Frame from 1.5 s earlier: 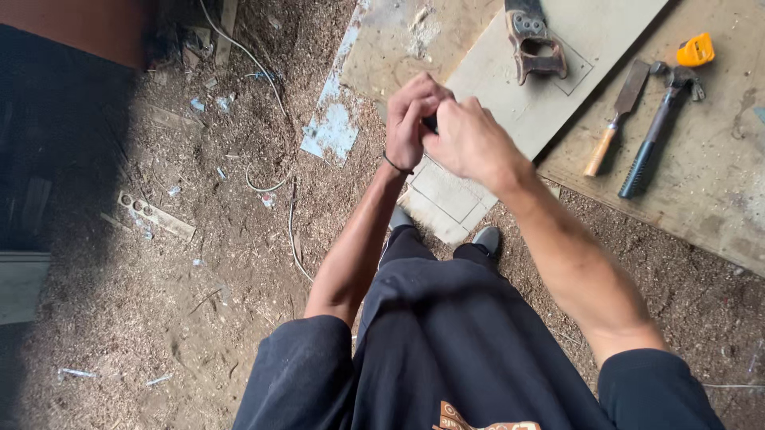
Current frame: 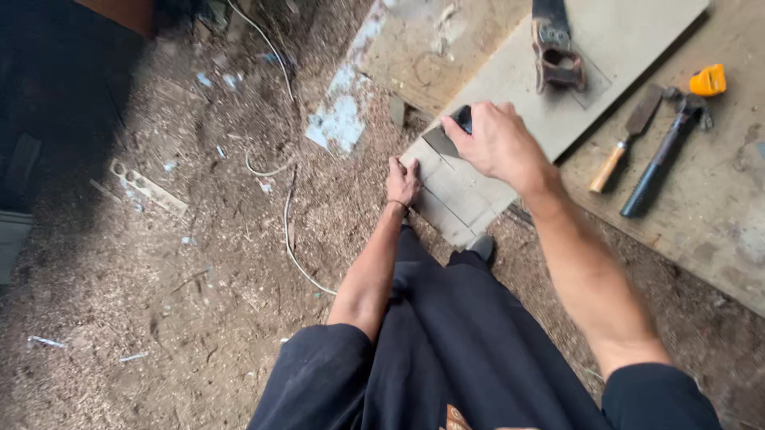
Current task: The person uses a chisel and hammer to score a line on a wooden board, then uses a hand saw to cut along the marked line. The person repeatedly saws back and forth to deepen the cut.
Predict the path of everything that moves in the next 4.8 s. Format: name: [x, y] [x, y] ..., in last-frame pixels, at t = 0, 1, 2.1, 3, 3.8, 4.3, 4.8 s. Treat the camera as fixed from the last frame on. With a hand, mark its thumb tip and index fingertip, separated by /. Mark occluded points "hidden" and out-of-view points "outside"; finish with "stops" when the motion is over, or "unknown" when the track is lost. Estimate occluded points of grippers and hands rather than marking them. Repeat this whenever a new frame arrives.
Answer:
hand saw with black and orange handle: [449, 134] [456, 150] [469, 158] [507, 141] [516, 62] [519, 53] [519, 53]
hand saw with worn wooden handle: [553, 38] [553, 38] [553, 38] [553, 38] [553, 38] [568, 29] [594, 15]
long pale wooden board with marked rectangles: [544, 102] [536, 109] [552, 95] [557, 95] [576, 91] [575, 102] [562, 77]
left hand: [418, 159]/[406, 160] [417, 160]/[406, 160] [417, 155]/[412, 163] [416, 153]/[419, 160] [432, 155]/[419, 146] [428, 153]/[416, 146] [426, 151]/[413, 144]
right hand: [444, 118]/[471, 133] [479, 161]/[485, 170] [526, 193]/[524, 210] [571, 194]/[558, 215] [574, 86]/[553, 108] [588, 83]/[591, 59] [599, 42]/[603, 24]

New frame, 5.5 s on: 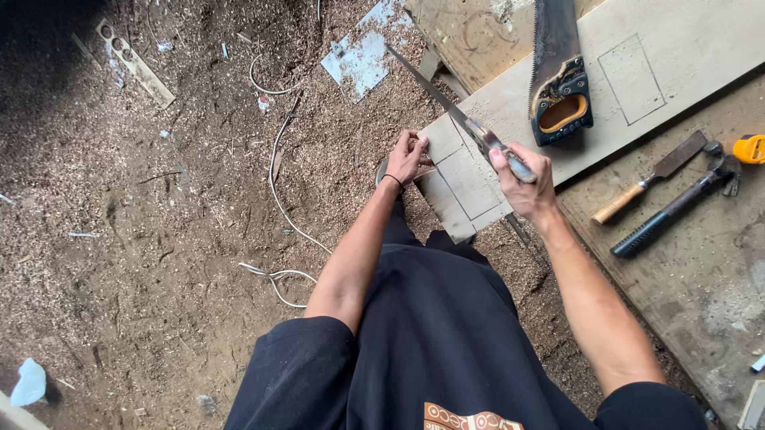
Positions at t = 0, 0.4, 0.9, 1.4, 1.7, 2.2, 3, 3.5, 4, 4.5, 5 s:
hand saw with worn wooden handle: [466, 122] [468, 125] [485, 161] [477, 149] [482, 158] [480, 173] [506, 189] [508, 214] [500, 191] [519, 233] [516, 210]
long pale wooden board with marked rectangles: [586, 105] [589, 106] [585, 104] [580, 96] [579, 104] [584, 114] [596, 100] [592, 93] [608, 89] [602, 90] [570, 111]
left hand: [425, 140]/[421, 139] [426, 139]/[422, 137] [428, 137]/[422, 138] [425, 139]/[419, 142] [422, 136]/[417, 139] [423, 136]/[415, 138] [424, 136]/[401, 148] [432, 142]/[404, 144] [443, 130]/[419, 135] stops
right hand: [493, 156]/[497, 166] [488, 158]/[493, 166] [491, 175]/[497, 195] [473, 160]/[482, 181] [486, 167]/[491, 185] [484, 185]/[488, 210] [531, 237]/[530, 251] [536, 257]/[534, 268] [522, 260]/[524, 272] [537, 265]/[533, 268] [547, 266]/[536, 274]

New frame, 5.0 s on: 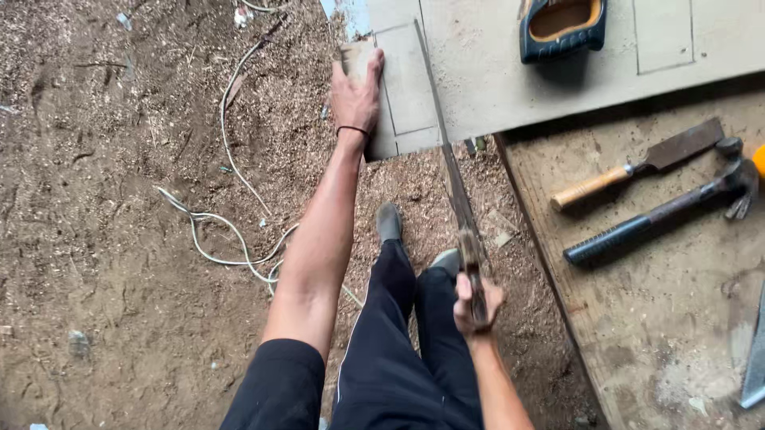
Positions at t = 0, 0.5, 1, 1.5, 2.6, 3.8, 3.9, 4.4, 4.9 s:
hand saw with worn wooden handle: [455, 185] [450, 172] [453, 180] [453, 170] [450, 158] [447, 144] [449, 145] stops
long pale wooden board with marked rectangles: [556, 66] [551, 63] [552, 63] [556, 74] [536, 61] [528, 55] [531, 54] [533, 51] [527, 48]
left hand: [380, 55]/[355, 60] [381, 54]/[362, 65] [383, 52]/[356, 59] [388, 68]/[362, 71] [450, 74]/outside [441, 79]/[409, 11] [441, 79]/[408, 10] [419, 35]/outside [415, 28]/outside
right hand: [463, 262]/[454, 269] [454, 260]/[456, 276] [463, 250]/[462, 255] [454, 249]/[452, 255] [454, 229]/[451, 239] [452, 215]/[452, 236] [451, 219]/[453, 241] [450, 227]/[450, 247] [454, 227]/[453, 244]

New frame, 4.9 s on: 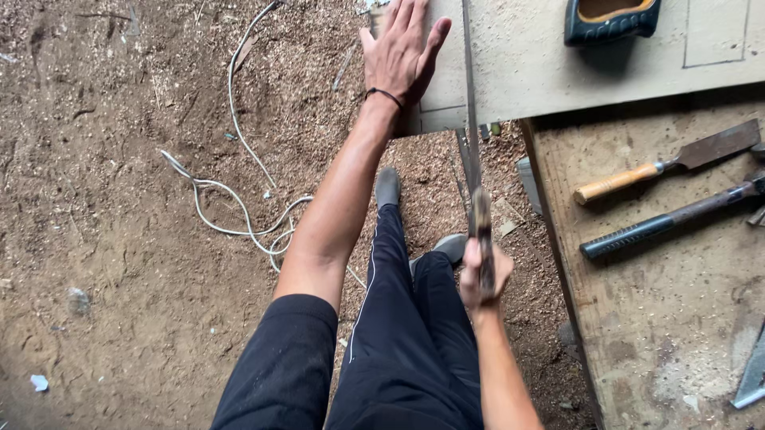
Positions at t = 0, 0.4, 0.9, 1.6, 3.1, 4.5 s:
hand saw with worn wooden handle: [475, 161] [476, 143] [474, 157] [481, 122] [471, 159] [472, 155]
long pale wooden board with marked rectangles: [571, 55] [574, 56] [577, 57] [580, 62] [577, 47] [584, 38]
left hand: [450, 22]/outside [441, 23]/outside [435, 28]/outside [431, 26]/outside [421, 2]/outside [426, 35]/[391, 35]
right hand: [475, 245]/[470, 260] [472, 215]/[466, 237] [473, 231]/[469, 246] [468, 202]/[465, 218] [462, 239]/[458, 255] [471, 230]/[463, 245]

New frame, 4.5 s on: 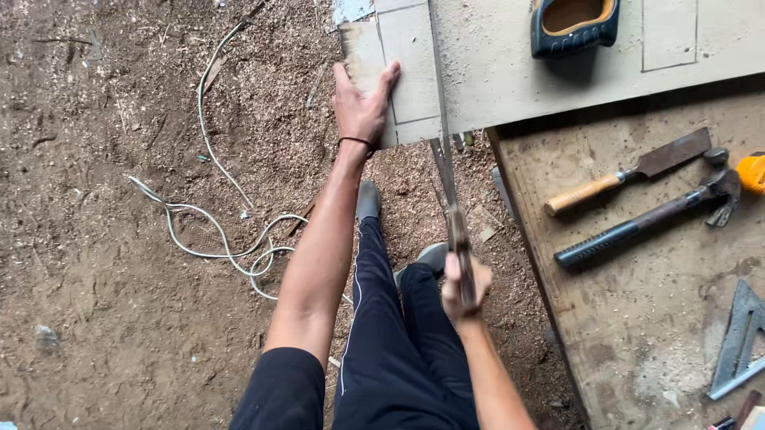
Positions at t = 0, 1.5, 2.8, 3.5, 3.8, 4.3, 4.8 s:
hand saw with worn wooden handle: [449, 177] [452, 143] [449, 154] [452, 179] [452, 149] [454, 180] [461, 190]
right hand: [453, 249]/[448, 262] [450, 211]/[446, 224] [454, 224]/[449, 236] [456, 244]/[450, 233] [448, 223]/[444, 229] [458, 259]/[453, 273] [475, 266]/[465, 271]

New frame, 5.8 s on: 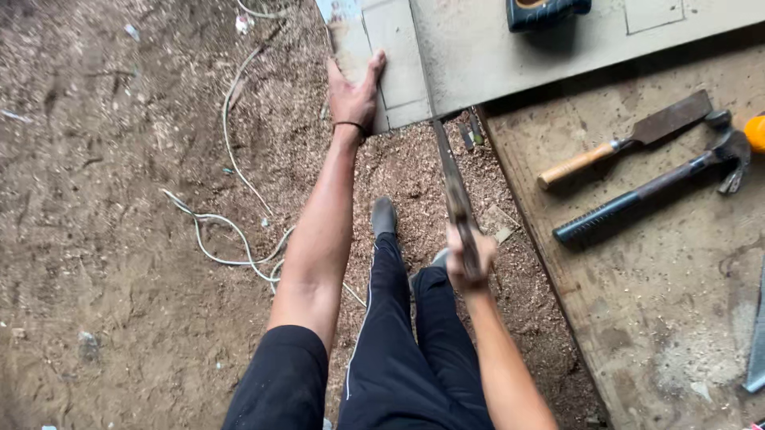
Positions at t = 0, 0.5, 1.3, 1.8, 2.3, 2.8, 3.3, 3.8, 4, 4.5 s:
hand saw with worn wooden handle: [446, 153] [447, 157] [464, 178] [446, 147] [450, 135] [456, 145] [457, 159] [449, 176] [446, 138] [456, 175]
right hand: [451, 234]/[448, 244] [466, 251]/[462, 253] [464, 232]/[459, 239] [460, 234]/[456, 243] [458, 210]/[454, 224] [462, 233]/[459, 247] [462, 236]/[460, 255] [458, 232]/[455, 235] [450, 208]/[446, 221] [467, 264]/[469, 281]

